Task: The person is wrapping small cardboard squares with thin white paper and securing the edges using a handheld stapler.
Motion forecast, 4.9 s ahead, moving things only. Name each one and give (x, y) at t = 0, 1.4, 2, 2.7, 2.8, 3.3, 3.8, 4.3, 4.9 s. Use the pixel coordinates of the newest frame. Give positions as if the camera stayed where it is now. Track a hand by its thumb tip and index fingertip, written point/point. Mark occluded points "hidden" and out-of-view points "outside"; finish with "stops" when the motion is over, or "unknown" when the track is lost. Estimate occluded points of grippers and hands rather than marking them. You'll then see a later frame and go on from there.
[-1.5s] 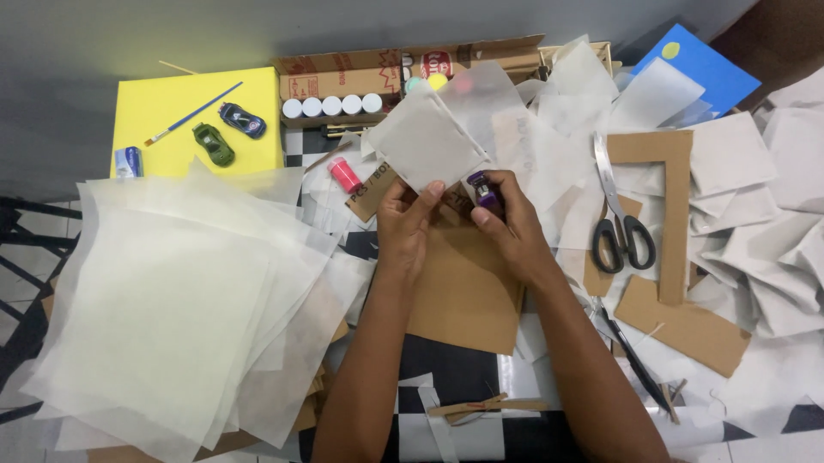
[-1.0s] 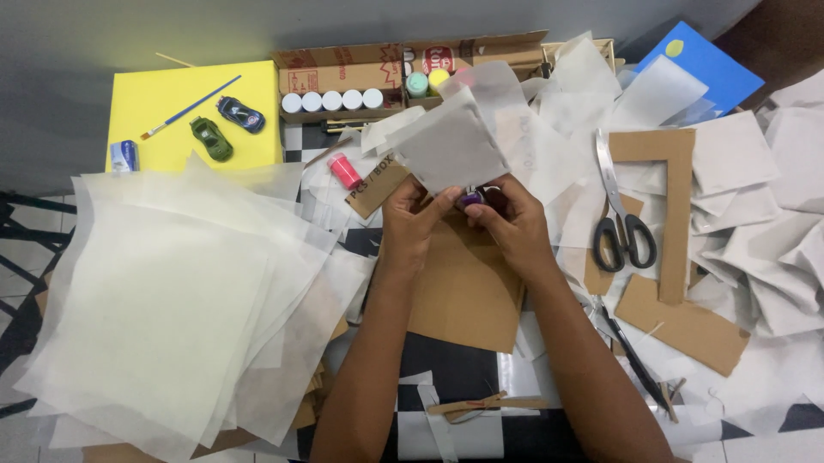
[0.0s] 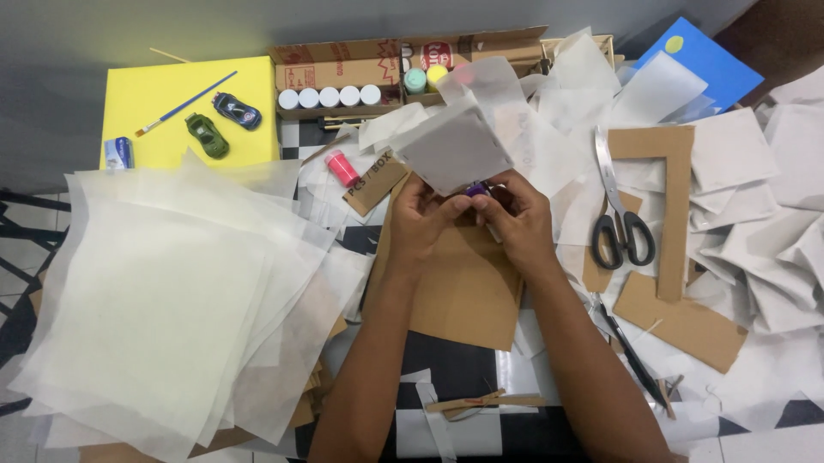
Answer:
paper-wrapped white square: (451, 148) (474, 168) (465, 170) (452, 167) (454, 164) (454, 166) (453, 166) (457, 165) (438, 155)
purple handheld stapler: (478, 192) (537, 174) (538, 181) (514, 189) (514, 189) (515, 189) (513, 189) (516, 189) (493, 191)
left hand: (474, 202)/(450, 168) (457, 188)/(445, 164) (458, 189)/(436, 158) (471, 184)/(447, 151) (468, 183)/(443, 151) (471, 186)/(457, 156) (470, 189)/(453, 160) (477, 199)/(459, 174) (463, 184)/(444, 172)
right hand: (477, 198)/(477, 184) (507, 175)/(516, 170) (504, 176)/(512, 175) (488, 185)/(490, 189) (486, 188)/(487, 194) (486, 187)/(488, 188) (488, 191)/(489, 192) (490, 184)/(492, 193) (476, 200)/(479, 172)

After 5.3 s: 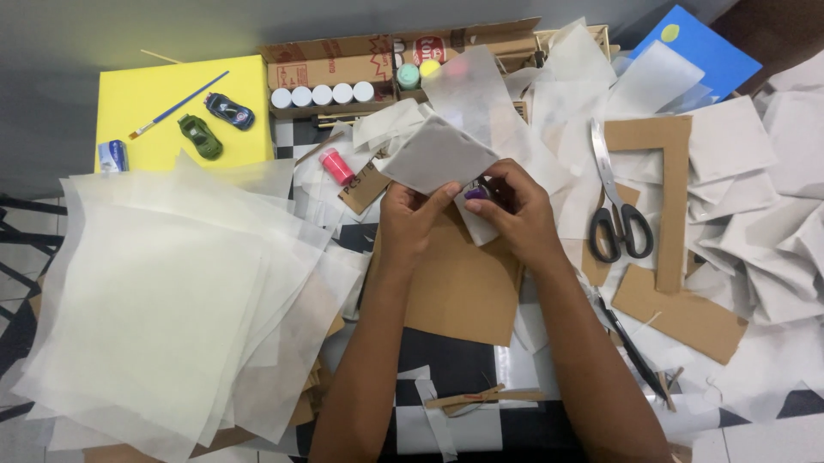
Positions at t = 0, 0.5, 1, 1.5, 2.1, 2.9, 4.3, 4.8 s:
paper-wrapped white square: (439, 157) (444, 158) (444, 159) (447, 159) (453, 163) (452, 169) (423, 157) (448, 151)
purple handheld stapler: (479, 192) (479, 192) (477, 193) (477, 191) (481, 191) (520, 177) (655, 159) (485, 207)
L-shaped thin white paper sheet: (489, 116) (489, 116) (489, 116) (489, 116) (489, 116) (489, 116) (582, 140) (521, 142)
left hand: (460, 188)/(442, 172) (460, 189)/(441, 177) (462, 188)/(442, 178) (461, 189)/(444, 174) (452, 182)/(441, 162) (450, 176)/(441, 165) (421, 170)/(398, 145) (424, 175)/(415, 145)
right hand: (462, 201)/(474, 179) (463, 200)/(475, 183) (464, 204)/(476, 187) (463, 200)/(478, 189) (473, 200)/(485, 194) (487, 182)/(497, 166) (644, 145)/(614, 112) (458, 219)/(447, 191)

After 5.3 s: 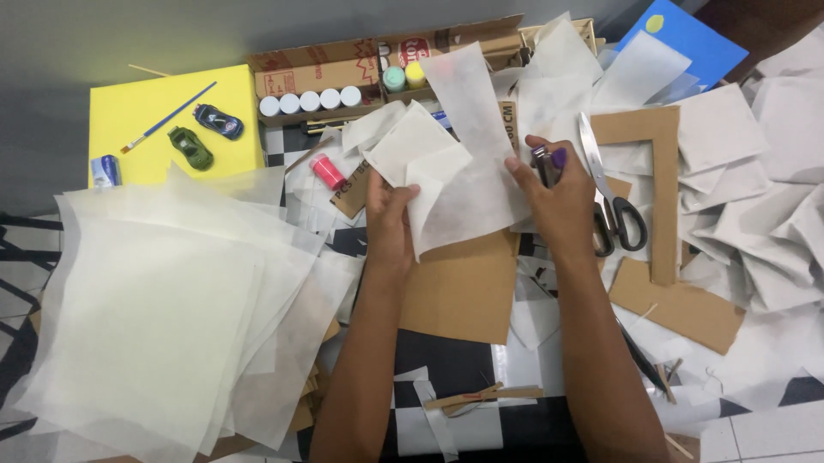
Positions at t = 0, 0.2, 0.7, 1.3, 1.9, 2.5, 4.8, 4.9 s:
paper-wrapped white square: (409, 145) (405, 146) (381, 159) (396, 194) (430, 187) (441, 190) (654, 170) (654, 170)
purple handheld stapler: (547, 162) (536, 166) (591, 155) (620, 161) (524, 170) (500, 171) (483, 220) (483, 220)
L-shaped thin white paper sheet: (476, 167) (468, 174) (519, 132) (522, 140) (489, 191) (489, 191) (464, 175) (462, 171)
left hand: (419, 184)/(386, 147) (409, 183)/(381, 145) (350, 165)/(344, 147) (379, 207)/(364, 156) (412, 191)/(390, 148) (422, 194)/(391, 142) (428, 187)/(430, 151) (428, 186)/(429, 151)
right hand: (507, 164)/(532, 166) (493, 169)/(517, 174) (548, 147)/(574, 149) (579, 143)/(616, 142) (516, 180)/(529, 166) (500, 190)/(508, 159) unknown

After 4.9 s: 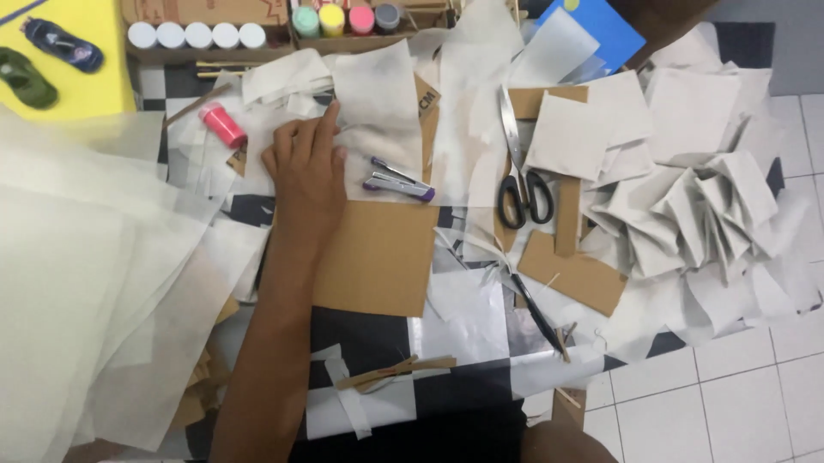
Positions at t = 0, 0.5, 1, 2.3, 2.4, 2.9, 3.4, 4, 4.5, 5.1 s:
L-shaped thin white paper sheet: (369, 126) (346, 127) (230, 86) (224, 77) stops
cardboard square with black corner: (426, 105) (426, 105) (373, 104) (381, 133) (379, 131) (477, 73) (499, 28) (450, 69) (401, 108) (362, 156)
plain brown cardboard square: (371, 148) (371, 148) (371, 148) (272, 97) (297, 106) (343, 143) (344, 148) (328, 220) hidden hidden
rectangular thin white paper strip: (469, 126) (469, 126) (469, 126) (469, 126) (469, 126) (460, 151) (450, 59) (354, 115) (318, 105) (355, 96)
left hand: (336, 145)/(336, 103) (317, 136)/(317, 131) (211, 129)/(210, 119) (265, 129)/(270, 119) (283, 133)/(283, 116) (329, 155)/(319, 99) (337, 161)/(342, 129) (218, 143)/(352, 130) (325, 142)/(340, 122) (352, 162)/(354, 126)

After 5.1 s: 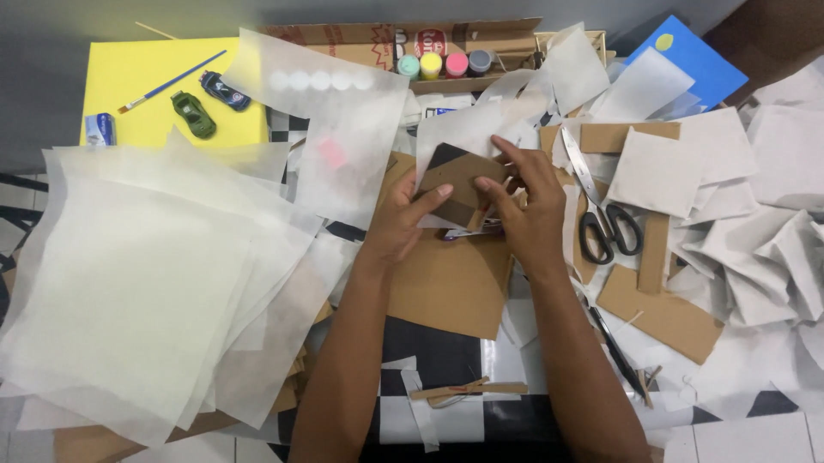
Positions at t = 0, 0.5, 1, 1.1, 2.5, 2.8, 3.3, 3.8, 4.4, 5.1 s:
cardboard square with black corner: (461, 184) (458, 186) (454, 191) (454, 192) (454, 192) (454, 191) (445, 181) (447, 183) (448, 171) (465, 176)
rectangular thin white paper strip: (466, 132) (457, 133) (454, 136) (454, 137) (453, 140) (452, 139) (439, 128) (435, 130) (425, 127) (397, 160)
left hand: (454, 189)/(456, 158) (452, 196)/(453, 159) (449, 205)/(449, 159) (450, 206)/(450, 158) (450, 203)/(452, 159) (450, 201)/(450, 155) (443, 185)/(440, 139) (442, 188)/(444, 155) (442, 181)/(436, 150) (449, 181)/(431, 155)
right hand: (480, 180)/(495, 138) (481, 192)/(500, 141) (474, 199)/(484, 154) (473, 200)/(484, 156) (475, 200)/(483, 164) (475, 199)/(483, 163) (472, 198)/(482, 162) (473, 199)/(484, 159) (478, 192)/(489, 163) (488, 182)/(490, 176)

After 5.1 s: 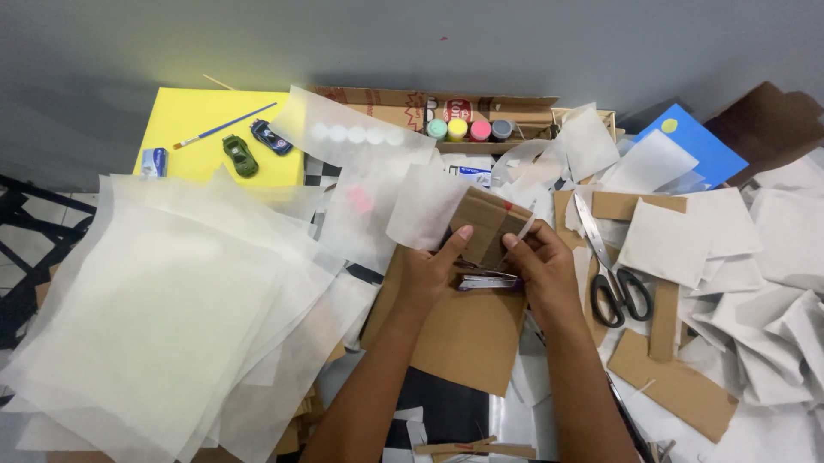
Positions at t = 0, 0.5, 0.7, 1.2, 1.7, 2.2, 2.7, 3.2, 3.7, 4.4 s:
cardboard square with black corner: (487, 228) (532, 278) (531, 302) (499, 259) (488, 245) (486, 242) (493, 258) (493, 263) (491, 270) (486, 266)
rectangular thin white paper strip: (426, 208) (460, 316) (485, 354) (474, 332) (473, 319) (470, 319) (458, 329) (455, 333) (450, 336) (447, 334)
left hand: (472, 231)/(456, 206) (367, 200)/(449, 193) (447, 246)/(491, 235) (484, 257)/(476, 261) (481, 237)/(469, 249) (479, 237)/(467, 249) (479, 250)/(468, 261) (482, 258)/(476, 264) (481, 262)/(474, 266) (483, 253)/(467, 264)
right hand: (508, 234)/(510, 229) (549, 267)/(547, 258) (545, 283)/(537, 281) (505, 249)/(498, 230) (495, 218)/(491, 207) (499, 218)/(494, 210) (514, 218)/(506, 218) (503, 240)/(502, 232) (504, 248)/(501, 243) (498, 246)/(495, 238)

